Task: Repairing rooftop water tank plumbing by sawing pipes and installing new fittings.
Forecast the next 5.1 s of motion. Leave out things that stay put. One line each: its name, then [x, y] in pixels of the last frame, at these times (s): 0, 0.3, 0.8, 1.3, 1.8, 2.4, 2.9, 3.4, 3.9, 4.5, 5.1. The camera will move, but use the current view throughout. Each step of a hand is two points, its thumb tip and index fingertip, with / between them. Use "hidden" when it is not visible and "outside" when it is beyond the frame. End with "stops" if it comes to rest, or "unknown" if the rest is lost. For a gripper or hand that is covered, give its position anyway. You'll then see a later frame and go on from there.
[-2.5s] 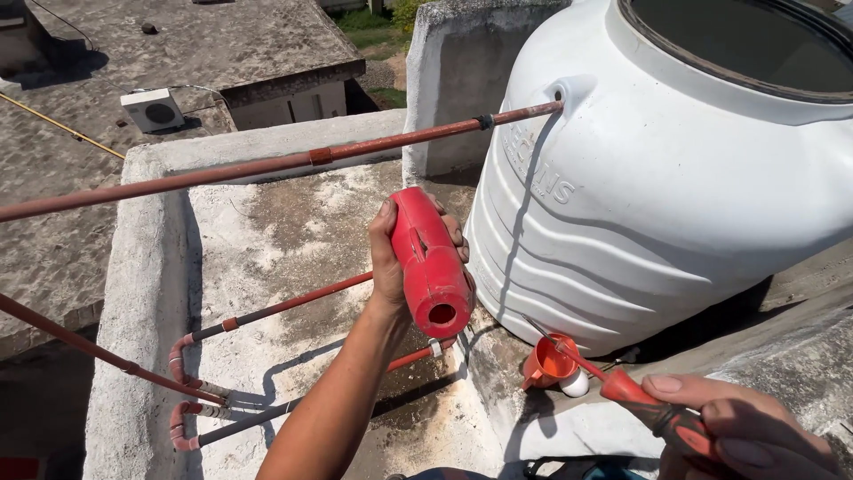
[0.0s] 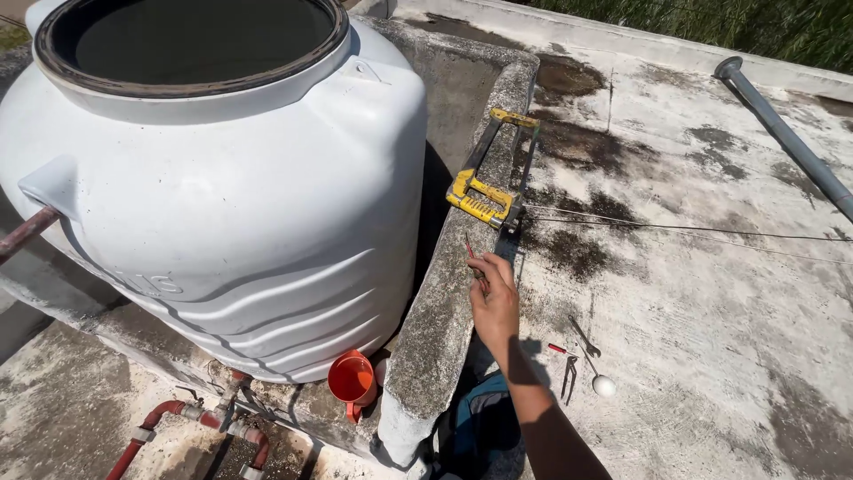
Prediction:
red three-way pipe threader: hidden hidden outside [139, 456] outside [123, 141] [124, 151] [111, 153] [102, 174] [80, 158] outside
red and black screwdriver: [476, 265] [491, 188] [473, 183] [453, 194] [453, 194] hidden hidden hidden hidden hidden hidden
long red pipe with black tape: [24, 233] [24, 233] [24, 233] [24, 233] [24, 233] outside outside outside outside outside outside
right hand: [473, 280]/[468, 257] [498, 205]/[488, 181] [473, 182]/[475, 158] [163, 468]/[158, 376] outside/[58, 305] [136, 155]/[115, 134] [146, 173]/[107, 130] [137, 184]/[73, 122] [128, 202]/[60, 147] [118, 207]/[47, 142] outside

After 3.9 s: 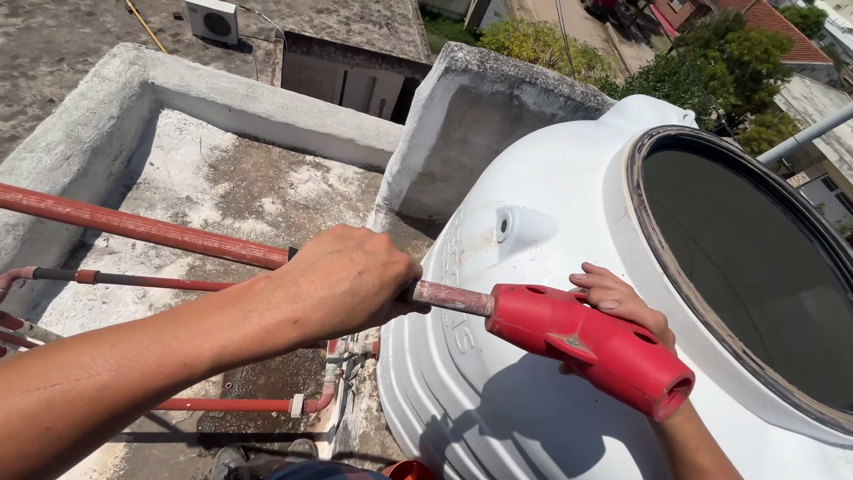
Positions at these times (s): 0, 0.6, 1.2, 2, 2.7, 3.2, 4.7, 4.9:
red three-way pipe threader: [586, 344] [586, 304] [577, 260] [570, 271] [546, 344] [570, 335] [607, 322] [564, 305]
long red pipe with black tape: [147, 229] [182, 232] [224, 213] [246, 232] [191, 254] [146, 225] [138, 200] [106, 188]
left hand: [417, 299]/[380, 291] [429, 273]/[410, 292] [424, 252]/[442, 267] [457, 263]/[460, 285] [411, 319]/[400, 318] [420, 297]/[410, 303] [400, 288]/[387, 286] [404, 260]/[400, 262]
right hand: [561, 369]/[601, 306] [547, 352]/[586, 271] [585, 270]/[571, 233] [588, 251]/[552, 248] [565, 325]/[555, 318] [560, 313]/[559, 284] [599, 312]/[578, 303] [547, 303]/[556, 248]

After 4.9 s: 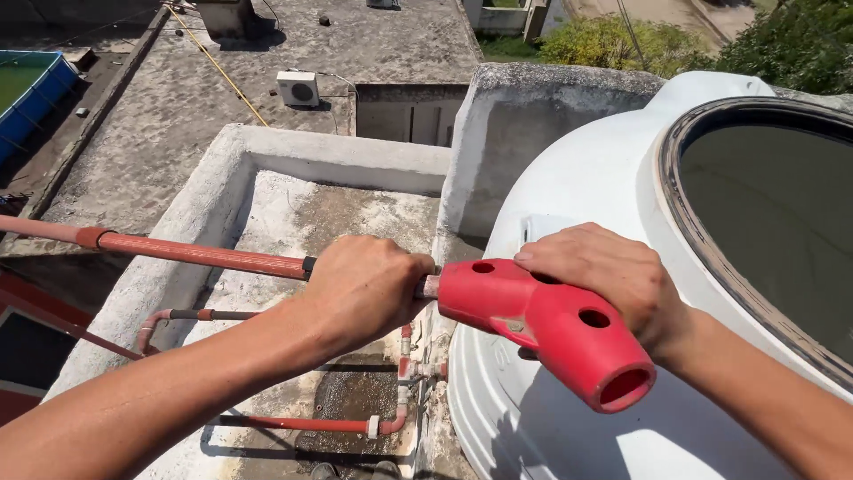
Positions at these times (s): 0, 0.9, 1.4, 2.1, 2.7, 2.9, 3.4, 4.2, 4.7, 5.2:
red three-way pipe threader: [540, 320] [529, 328] [543, 311] [533, 305] [513, 318] [532, 287] [534, 261] [523, 266] [561, 259] [524, 285]
long red pipe with black tape: [160, 248] [108, 264] [66, 263] [93, 251] [133, 242] [133, 245] [177, 231] [135, 221] [204, 238] [188, 247]
left hand: [407, 284]/[405, 286] [405, 321]/[380, 314] [419, 281]/[413, 285] [396, 306]/[376, 299] [419, 281]/[404, 277] [424, 267]/[404, 268] [418, 263]/[399, 267] [412, 238]/[401, 238] [432, 263]/[413, 261] [370, 278]/[376, 287]
right hand: [524, 319]/[524, 261] [529, 341]/[490, 359] [517, 337]/[529, 262] [552, 348]/[507, 362] [519, 301]/[505, 275] [512, 311]/[512, 236] [681, 264]/[698, 167] [507, 327]/[515, 211] [656, 278]/[614, 195] [599, 327]/[573, 264]

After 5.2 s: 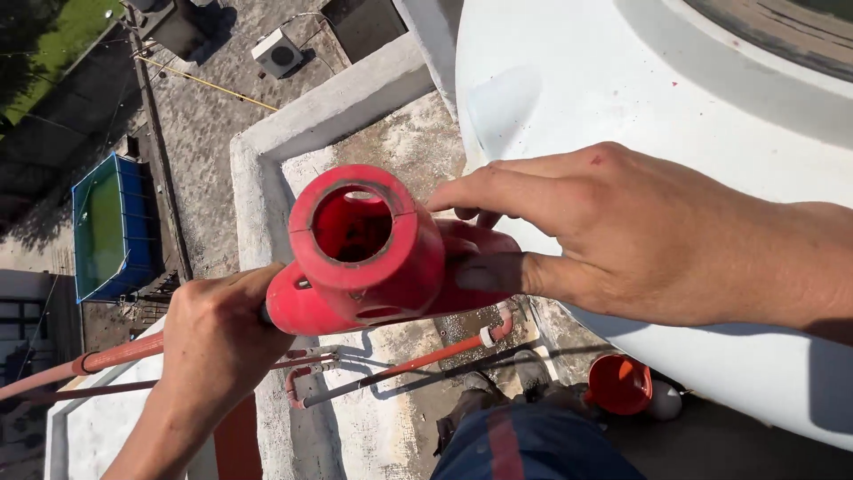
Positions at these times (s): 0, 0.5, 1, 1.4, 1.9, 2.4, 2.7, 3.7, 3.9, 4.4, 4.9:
red three-way pipe threader: [380, 260] [376, 298] [453, 98] [496, 18] outside outside [533, 3] stops
long red pipe with black tape: [107, 357] [96, 361] [171, 287] [215, 236] [237, 225] [244, 221] stops
left hand: [259, 310]/[258, 324] [284, 314]/[294, 305] [348, 185]/[326, 197] [354, 125]/[344, 133] [346, 136]/[318, 118] [308, 185]/[243, 138] [204, 258]/[156, 225] outside outside outside outside
right hand: [505, 269]/[428, 195] [543, 274]/[441, 236] [508, 97]/[475, 92] [507, 11]/[488, 12] [509, 20]/[491, 29] [439, 23]/outside [482, 23]/outside outside outside outside outside

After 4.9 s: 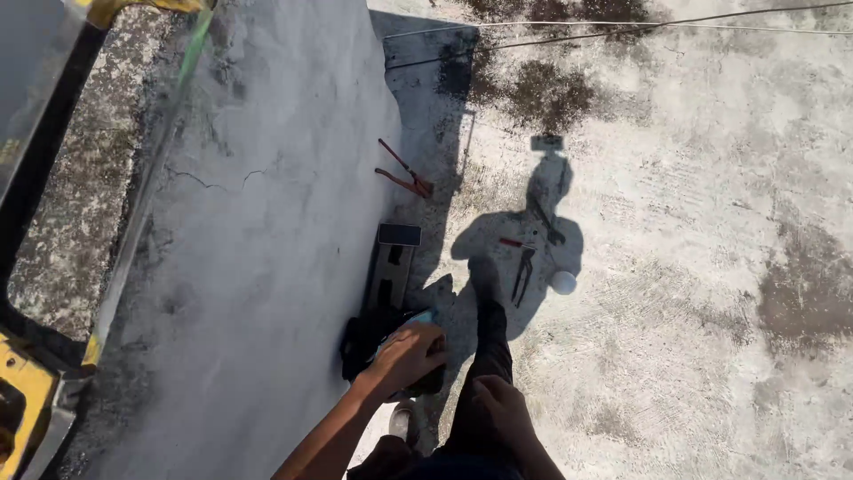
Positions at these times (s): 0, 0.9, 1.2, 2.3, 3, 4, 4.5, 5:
red pipe wrench: [407, 175] [397, 169] [453, 189] outside outside outside outside outside
left hand: [442, 354]/[430, 352] [387, 170]/[386, 163] [444, 209]/[431, 200] outside outside outside outside outside
right hand: [476, 385]/[473, 383] [491, 218]/[491, 219] [507, 226]/[505, 231] outside outside outside outside outside

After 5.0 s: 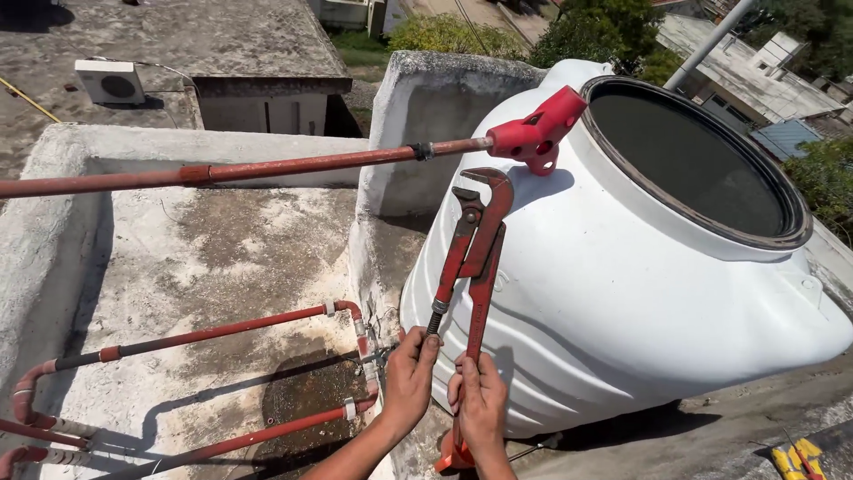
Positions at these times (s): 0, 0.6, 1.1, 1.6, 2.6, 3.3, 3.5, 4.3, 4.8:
red pipe wrench: [469, 283] [516, 298] [498, 261] [472, 235] [473, 221] [474, 224] [466, 222] [473, 271] [461, 271]
left hand: [434, 339]/[436, 359] [482, 318]/[479, 325] [466, 269]/[465, 281] [450, 238]/[466, 258] [466, 229]/[480, 235] [450, 229]/[459, 242] [453, 228]/[471, 219] [489, 300]/[467, 275] [495, 319]/[463, 287]
right hand: [466, 362]/[454, 368] [512, 379]/[497, 385] [499, 336]/[485, 343] [477, 308]/[480, 311] [478, 292]/[477, 304] [481, 293]/[482, 308] [474, 296]/[476, 302] [462, 367]/[466, 350] [575, 221]/[587, 205]

